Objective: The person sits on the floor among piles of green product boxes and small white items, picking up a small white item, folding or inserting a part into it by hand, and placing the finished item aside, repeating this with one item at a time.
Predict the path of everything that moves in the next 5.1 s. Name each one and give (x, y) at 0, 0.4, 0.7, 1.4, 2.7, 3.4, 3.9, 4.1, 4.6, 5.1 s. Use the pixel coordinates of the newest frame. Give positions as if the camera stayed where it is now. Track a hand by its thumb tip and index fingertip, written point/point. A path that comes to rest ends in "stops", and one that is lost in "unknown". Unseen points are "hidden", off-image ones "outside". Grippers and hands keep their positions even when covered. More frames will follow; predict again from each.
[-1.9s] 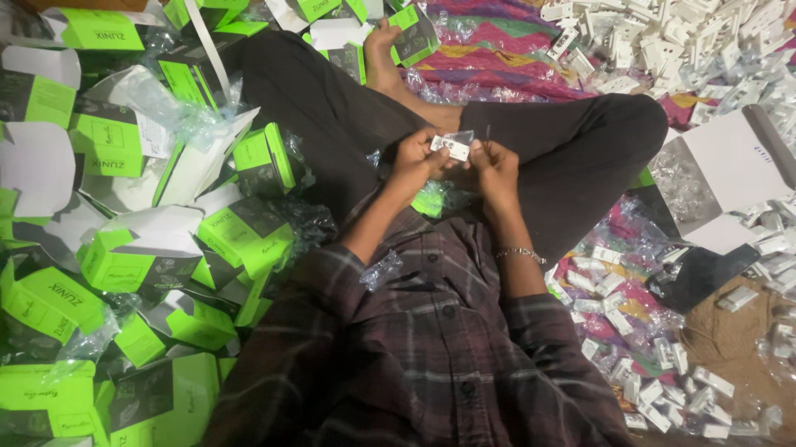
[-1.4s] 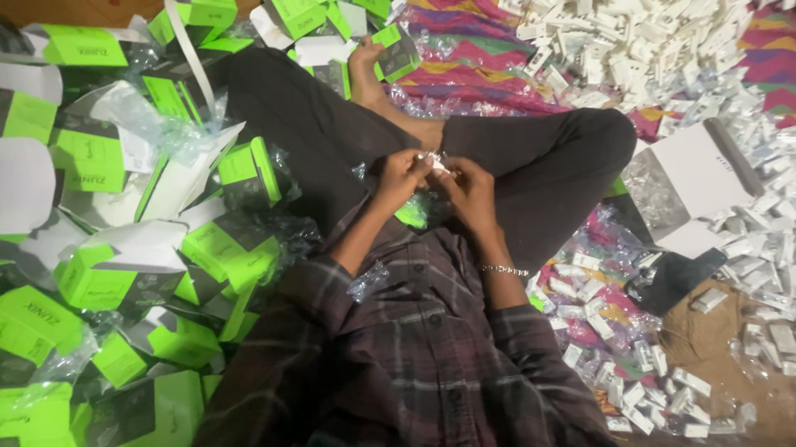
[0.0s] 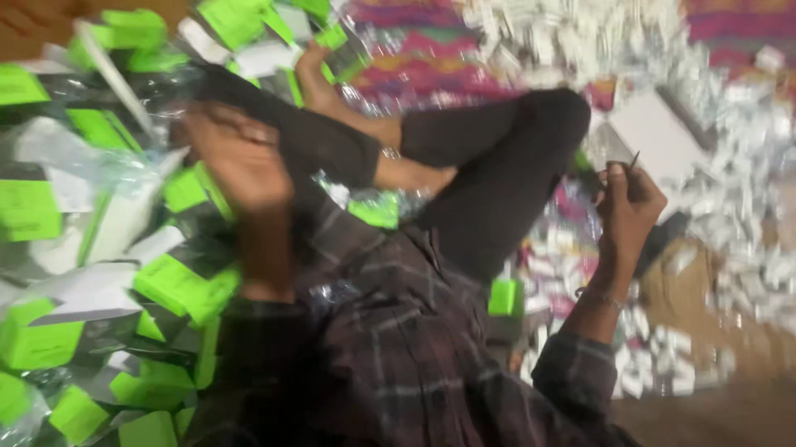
small white plastic switch: hidden hidden (601, 224) (383, 172) (371, 183) (384, 180) (396, 158) stops
thin metal tool: (633, 163) (561, 165) (511, 166) (405, 169) hidden (393, 181) (414, 155) (414, 156) (413, 151) hidden
left hand: (195, 130)/(214, 124) (267, 120)/(267, 110) (401, 152)/(399, 146) (357, 136)/(374, 152) (351, 133)/(366, 160) (384, 142)/(385, 153) (404, 164)/(402, 161) (399, 167)/(401, 157) (388, 152)/(393, 150) (403, 159)/(401, 155)
right hand: (613, 167)/(606, 165) (546, 240)/(570, 229) (575, 214)/(590, 232) (412, 182)/(408, 168) (408, 203)/(402, 192) (387, 186)/(387, 191) (405, 169)/(407, 171) (407, 170)/(410, 175) (401, 164)/(402, 165) (413, 147)/(410, 156)

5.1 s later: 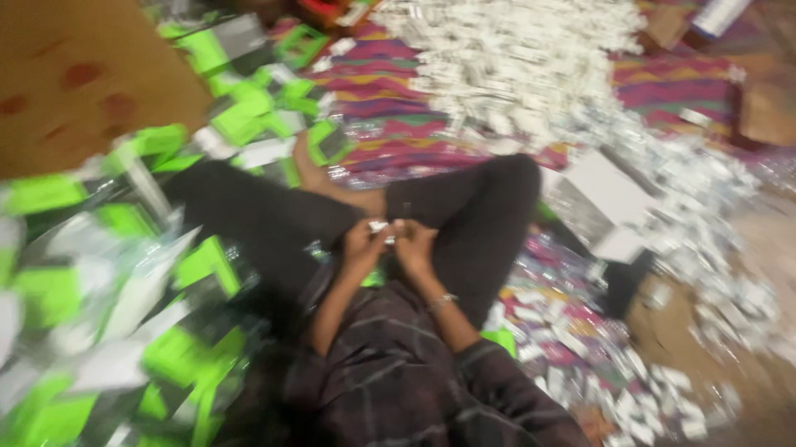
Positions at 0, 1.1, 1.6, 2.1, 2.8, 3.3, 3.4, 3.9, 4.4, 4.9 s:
small white plastic switch: (379, 228) (379, 228) (377, 224) (379, 225) (362, 223) (374, 226) (375, 227) (375, 228) (365, 223) (367, 221)
left hand: (389, 228)/(387, 224) (381, 220)/(379, 214) (379, 222)/(377, 214) (389, 225)/(381, 218) (368, 230)/(366, 223) (380, 229)/(378, 223) (381, 232)/(379, 226) (380, 232)/(385, 227) (370, 220)/(378, 217) (374, 222)/(378, 215)
right hand: (396, 217)/(394, 225) (387, 223)/(388, 222) (385, 216)/(379, 223) (392, 218)/(393, 228) (373, 230)/(374, 229) (392, 218)/(389, 229) (395, 217)/(390, 227) (394, 210)/(387, 222) (377, 230)/(378, 218) (378, 235)/(386, 228)

